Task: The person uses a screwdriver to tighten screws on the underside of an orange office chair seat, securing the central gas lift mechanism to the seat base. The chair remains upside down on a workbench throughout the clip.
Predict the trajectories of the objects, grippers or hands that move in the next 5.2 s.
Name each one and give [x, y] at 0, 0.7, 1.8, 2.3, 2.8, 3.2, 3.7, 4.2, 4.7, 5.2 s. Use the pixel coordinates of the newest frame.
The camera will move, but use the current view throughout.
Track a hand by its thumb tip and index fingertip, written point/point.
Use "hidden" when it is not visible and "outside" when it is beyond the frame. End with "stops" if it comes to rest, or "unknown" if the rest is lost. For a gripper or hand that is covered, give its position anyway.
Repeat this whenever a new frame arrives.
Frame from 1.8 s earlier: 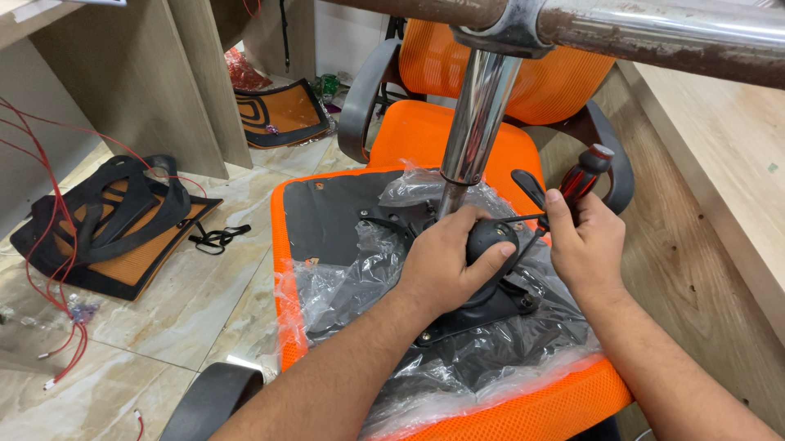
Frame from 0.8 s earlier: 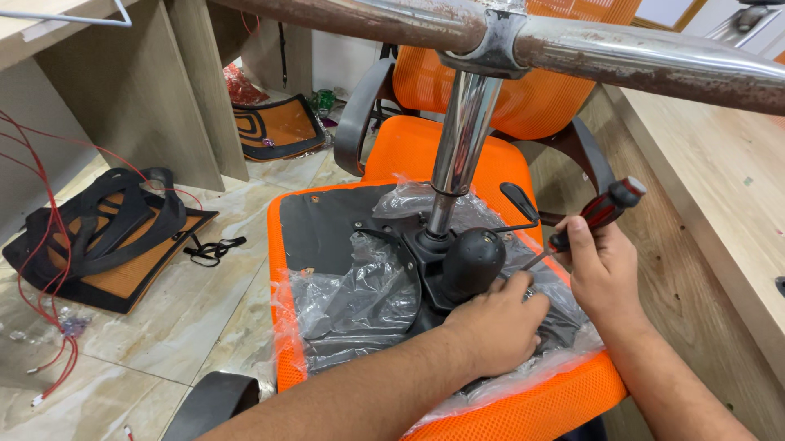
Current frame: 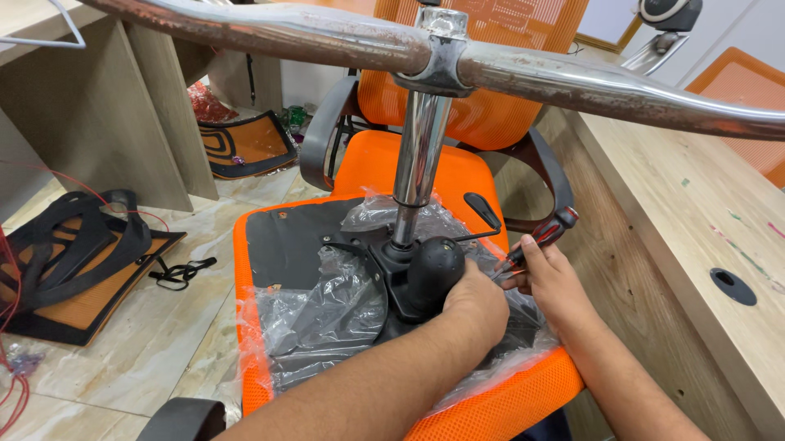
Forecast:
red and black screwdriver: [535, 243] [531, 239] [544, 258] [555, 251] [574, 246] [543, 247] [555, 244] [559, 246] [556, 243] [552, 241]
left hand: [487, 325]/[483, 313] [483, 316]/[479, 309] [477, 358]/[482, 344] [476, 345]/[474, 316] [476, 348]/[478, 329] [480, 330]/[482, 304] [480, 329]/[483, 301] [480, 333]/[485, 299] [479, 329]/[482, 305] [480, 334]/[482, 305]
right hand: [529, 239]/[516, 251] [522, 239]/[511, 252] [529, 265]/[518, 262] [538, 256]/[529, 251] [569, 243]/[564, 240] [526, 258]/[520, 252] [537, 249]/[534, 250] [540, 257]/[542, 240] [533, 252]/[540, 239] [519, 260]/[533, 229]

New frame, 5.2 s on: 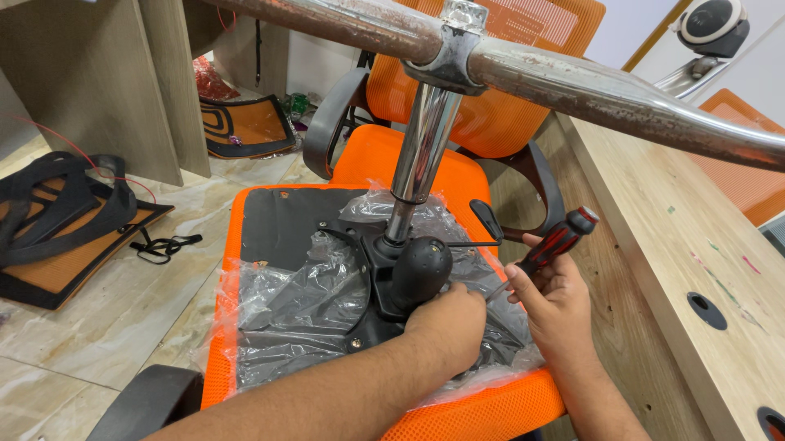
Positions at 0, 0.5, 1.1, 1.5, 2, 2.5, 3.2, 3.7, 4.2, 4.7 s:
red and black screwdriver: [543, 254] [547, 258] [545, 255] [537, 250] [542, 252] [511, 231] [519, 245] stops
left hand: [463, 339]/[467, 310] [462, 335]/[469, 305] [463, 335]/[469, 310] [464, 330]/[470, 308] [466, 335]/[476, 301] [467, 335]/[473, 286] [464, 341]/[468, 299] [463, 340]/[468, 303] [464, 338]/[469, 298] [463, 341]/[472, 293]
right hand: [509, 269]/[526, 240] [528, 279]/[533, 241] [523, 274]/[536, 238] [513, 273]/[530, 241] [524, 270]/[533, 237] [509, 244]/[507, 229] [550, 234]/[513, 232] [528, 240]/[511, 234] [525, 242]/[512, 231] [533, 243]/[511, 234]

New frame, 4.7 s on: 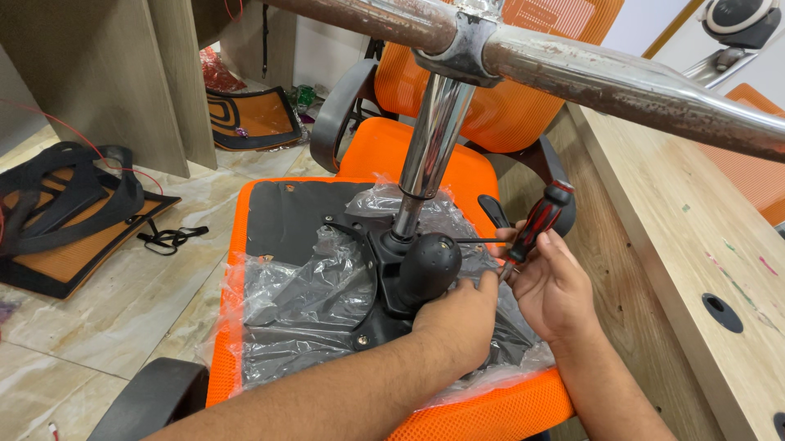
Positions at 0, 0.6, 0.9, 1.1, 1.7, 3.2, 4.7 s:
red and black screwdriver: [529, 235] [531, 236] [533, 236] [530, 236] [538, 239] [540, 255] [544, 249]
left hand: [473, 336]/[482, 288] [473, 337]/[482, 289] [473, 336]/[482, 291] [472, 336]/[481, 293] [473, 338]/[477, 303] [468, 338]/[475, 312] [470, 336]/[475, 315]
right hand: [547, 238]/[525, 228] [553, 236]/[523, 227] [549, 234]/[527, 226] [543, 236]/[521, 224] [535, 240]/[529, 221] [549, 238]/[535, 225] [525, 247]/[528, 230]

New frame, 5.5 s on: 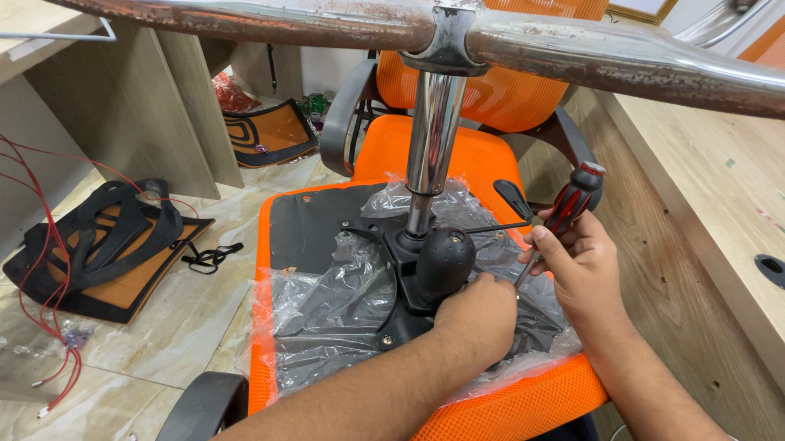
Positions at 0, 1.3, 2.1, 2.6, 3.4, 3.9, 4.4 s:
left hand: [497, 326]/[501, 304] [496, 325]/[501, 283] [497, 323]/[501, 283] [498, 324]/[502, 279] [490, 332]/[487, 300] stops
right hand: [540, 232]/[543, 218] [536, 231]/[551, 219] [542, 229]/[551, 217] [526, 244]/[541, 213] [518, 244]/[538, 219] [537, 245]/[535, 213] [530, 237]/[547, 218]

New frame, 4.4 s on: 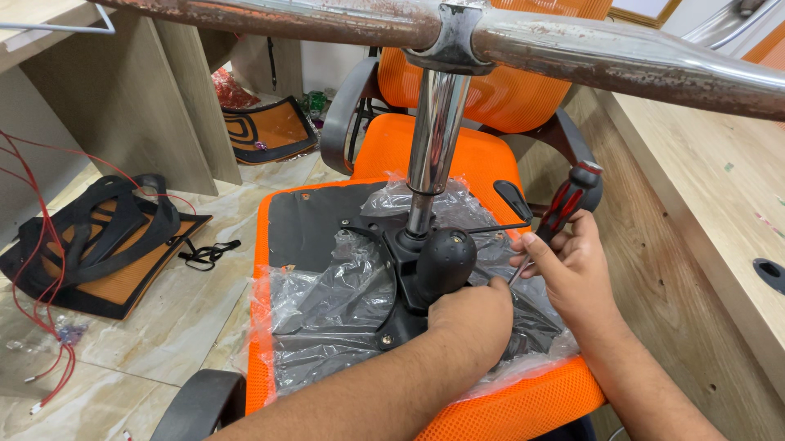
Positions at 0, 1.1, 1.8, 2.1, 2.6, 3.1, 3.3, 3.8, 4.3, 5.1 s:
red and black screwdriver: [551, 223] [547, 222] [549, 225] [551, 226] [532, 224] [562, 231] [570, 226] [564, 229] [565, 228] [555, 223]
right hand: [531, 236]/[547, 218] [524, 245]/[548, 215] [518, 242]/[557, 216] [519, 242]/[558, 214] [521, 244]/[547, 220] [558, 244]/[554, 206] [563, 234]/[582, 198] [550, 242]/[575, 207] [547, 244]/[574, 209] [528, 243]/[566, 208]

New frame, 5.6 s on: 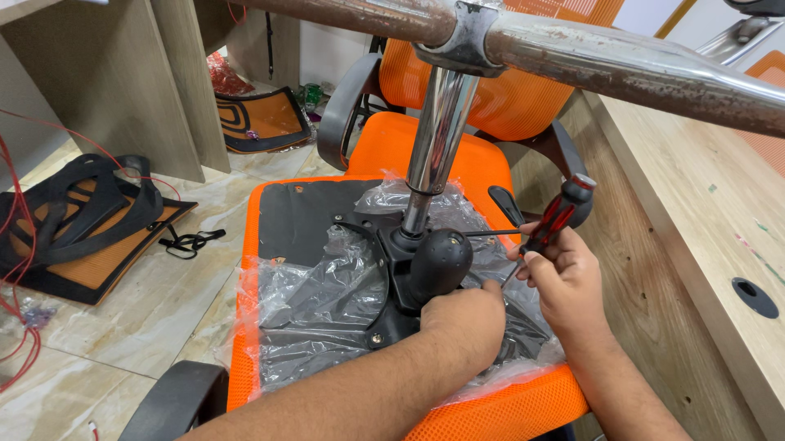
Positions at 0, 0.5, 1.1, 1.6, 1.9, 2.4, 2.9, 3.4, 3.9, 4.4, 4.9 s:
red and black screwdriver: [546, 230] [539, 230] [545, 235] [555, 241] [548, 239] [548, 237] [562, 246] [562, 248] [548, 241] stops
right hand: [527, 252]/[527, 229] [530, 254]/[523, 236] [542, 255]/[539, 226] [533, 249]/[532, 239] [531, 258]/[530, 238] [536, 256]/[532, 231] [538, 245]/[542, 233] [527, 245]/[540, 248] [519, 251]/[537, 232] stops

